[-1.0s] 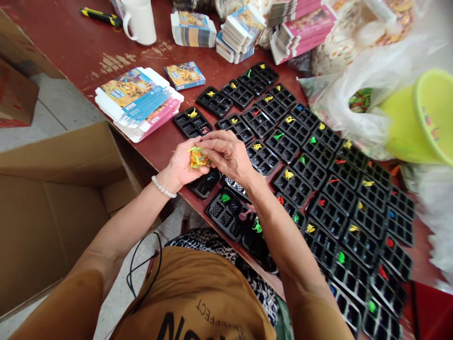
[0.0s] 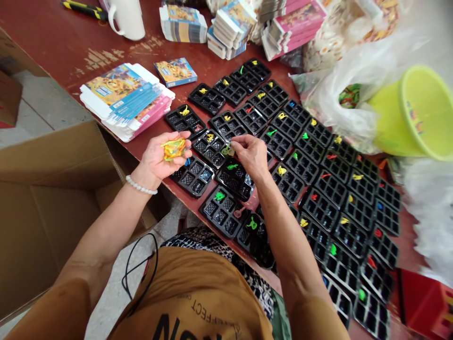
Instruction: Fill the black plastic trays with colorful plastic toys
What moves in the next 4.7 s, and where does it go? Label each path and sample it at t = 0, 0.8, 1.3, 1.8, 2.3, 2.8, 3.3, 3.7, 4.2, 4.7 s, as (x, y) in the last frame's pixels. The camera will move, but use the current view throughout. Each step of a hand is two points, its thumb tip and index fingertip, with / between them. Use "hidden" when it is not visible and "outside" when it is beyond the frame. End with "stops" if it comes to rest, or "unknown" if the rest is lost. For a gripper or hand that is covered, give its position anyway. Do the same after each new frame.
handful of small plastic toys: (174, 148) (201, 147) (218, 111) (204, 102) stops
green toy utensil: hidden hidden hidden hidden hidden hidden (214, 83) (242, 90) stops
left hand: (180, 136)/(187, 132) (210, 136)/(219, 131) (229, 103)/(240, 98) (211, 91)/(218, 87) (208, 87)/(214, 87) (208, 90)/(213, 87) (208, 92)/(217, 89) (211, 91)/(221, 89) (214, 100)/(218, 95) (214, 98)/(221, 91)
right hand: (234, 141)/(231, 141) (229, 120)/(224, 119) (230, 98)/(230, 95) (234, 85)/(231, 82) (215, 95)/(204, 95) (211, 95)/(204, 92) (216, 75)/(214, 85) (246, 87)/(243, 89) (215, 95)/(208, 98) (254, 71)/(252, 73)

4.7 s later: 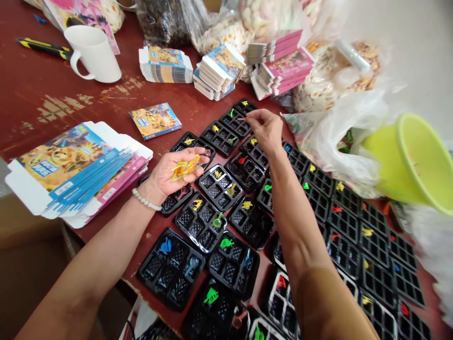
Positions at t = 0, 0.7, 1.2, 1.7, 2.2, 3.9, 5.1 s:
handful of small plastic toys: (184, 168) (186, 169) (187, 174) (187, 169) (188, 171) (193, 172) (192, 179)
left hand: (194, 160)/(203, 151) (187, 143)/(202, 152) (182, 139)/(201, 153) (192, 160)/(205, 151) (198, 160)/(209, 150) (203, 164)/(212, 152) (206, 168)/(212, 158)
right hand: (241, 121)/(239, 122) (193, 159)/(186, 160) (183, 163)/(180, 164) (253, 109)/(249, 110) (259, 116)/(250, 113) (236, 116)/(232, 116) (287, 134)/(284, 129)

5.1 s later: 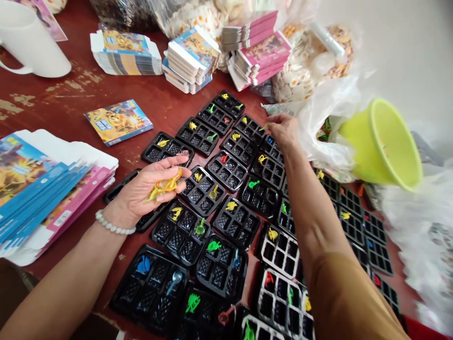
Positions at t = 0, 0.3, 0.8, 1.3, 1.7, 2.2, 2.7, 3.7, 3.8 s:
handful of small plastic toys: (166, 186) (166, 189) (168, 189) (166, 188) (169, 195) (174, 203) (172, 193) (168, 198) (170, 199)
yellow toy utensil: hidden hidden hidden hidden hidden hidden hidden (261, 154) (287, 150)
left hand: (180, 172)/(186, 160) (186, 171)/(181, 169) (185, 178)/(187, 173) (176, 181)/(192, 168) (186, 189)/(195, 174) (193, 198)/(199, 188) (189, 187)/(194, 174) (187, 185)/(183, 182) (187, 190)/(183, 184)
right hand: (269, 125)/(265, 120) (256, 123)/(255, 121) (183, 174)/(181, 171) (258, 149)/(253, 146) (187, 180)/(176, 177) (188, 177)/(181, 180) (241, 167)/(235, 165) (267, 157)/(264, 151) (293, 153)/(290, 148)

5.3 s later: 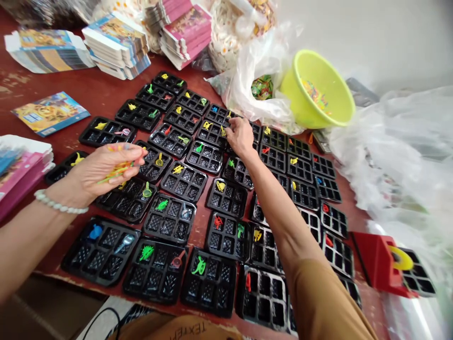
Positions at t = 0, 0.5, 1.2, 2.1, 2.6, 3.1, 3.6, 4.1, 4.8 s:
handful of small plastic toys: (119, 170) (161, 191) (164, 203) (196, 196) (205, 202) (209, 202) (204, 211) (213, 243) (190, 250)
pale pink toy strainer: hidden (186, 178) (213, 154) stops
left hand: (142, 160)/(140, 152) (189, 168)/(178, 173) (188, 190)/(187, 185) (209, 189)/(216, 183) (217, 194)/(225, 189) (222, 198)/(226, 191) (222, 199)/(221, 200) (237, 237)/(236, 234) (209, 237)/(218, 236)
right hand: (228, 129)/(226, 122) (187, 168)/(185, 164) (193, 173)/(187, 173) (254, 167)/(246, 164) (221, 205)/(212, 195) (240, 190)/(234, 187) (242, 190)/(240, 188) (234, 223)/(233, 219) (236, 261)/(235, 258)

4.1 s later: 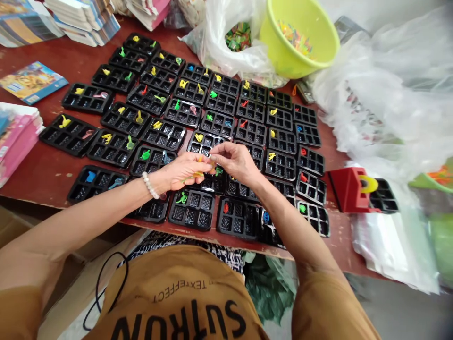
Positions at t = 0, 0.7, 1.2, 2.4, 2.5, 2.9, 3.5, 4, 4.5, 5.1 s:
handful of small plastic toys: (194, 173) (173, 176) (191, 188) (207, 116) (206, 114) (210, 110) (213, 111) (230, 112) (227, 106) (221, 106)
amber toy strainer: hidden (214, 191) (211, 201) stops
pink toy utensil: hidden hidden hidden hidden hidden hidden (233, 102) hidden hidden (246, 96)
orange toy utensil: hidden hidden hidden hidden hidden hidden hidden (246, 91) (274, 79) hidden
left hand: (214, 167)/(213, 164) (188, 166)/(195, 164) (208, 186)/(205, 183) (213, 108)/(220, 104) (212, 104)/(220, 102) (215, 103)/(223, 100) (225, 104)/(228, 99) (245, 108)/(243, 106) (240, 98)/(243, 98) (232, 97)/(237, 96)
right hand: (210, 153)/(211, 154) (214, 184)/(214, 184) (200, 175)/(201, 173) (227, 92)/(225, 95) (218, 102)/(215, 103) (224, 100)/(218, 102) (232, 78)/(232, 87) (239, 91)/(240, 99) (267, 76)/(263, 85) (250, 99)/(248, 99)

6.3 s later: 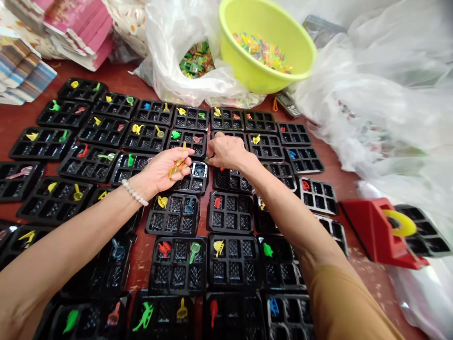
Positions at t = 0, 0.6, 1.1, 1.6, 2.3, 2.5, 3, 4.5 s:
handful of small plastic toys: (177, 166) (181, 163) (176, 154) (171, 156) (187, 166) (199, 179) (195, 190) (204, 244)
green toy spoon: (212, 159) hidden hidden hidden (238, 142) stops
yellow toy spoon: hidden hidden hidden hidden hidden hidden (249, 175) (250, 196)
left hand: (189, 155)/(194, 151) (191, 154)/(197, 148) (186, 149)/(191, 142) (182, 148)/(187, 142) (202, 156)/(206, 153) (218, 168)/(221, 165) (206, 188)/(215, 176) (218, 234)/(230, 214)
right hand: (209, 159)/(211, 157) (226, 154)/(225, 151) (209, 136)/(212, 140) unknown

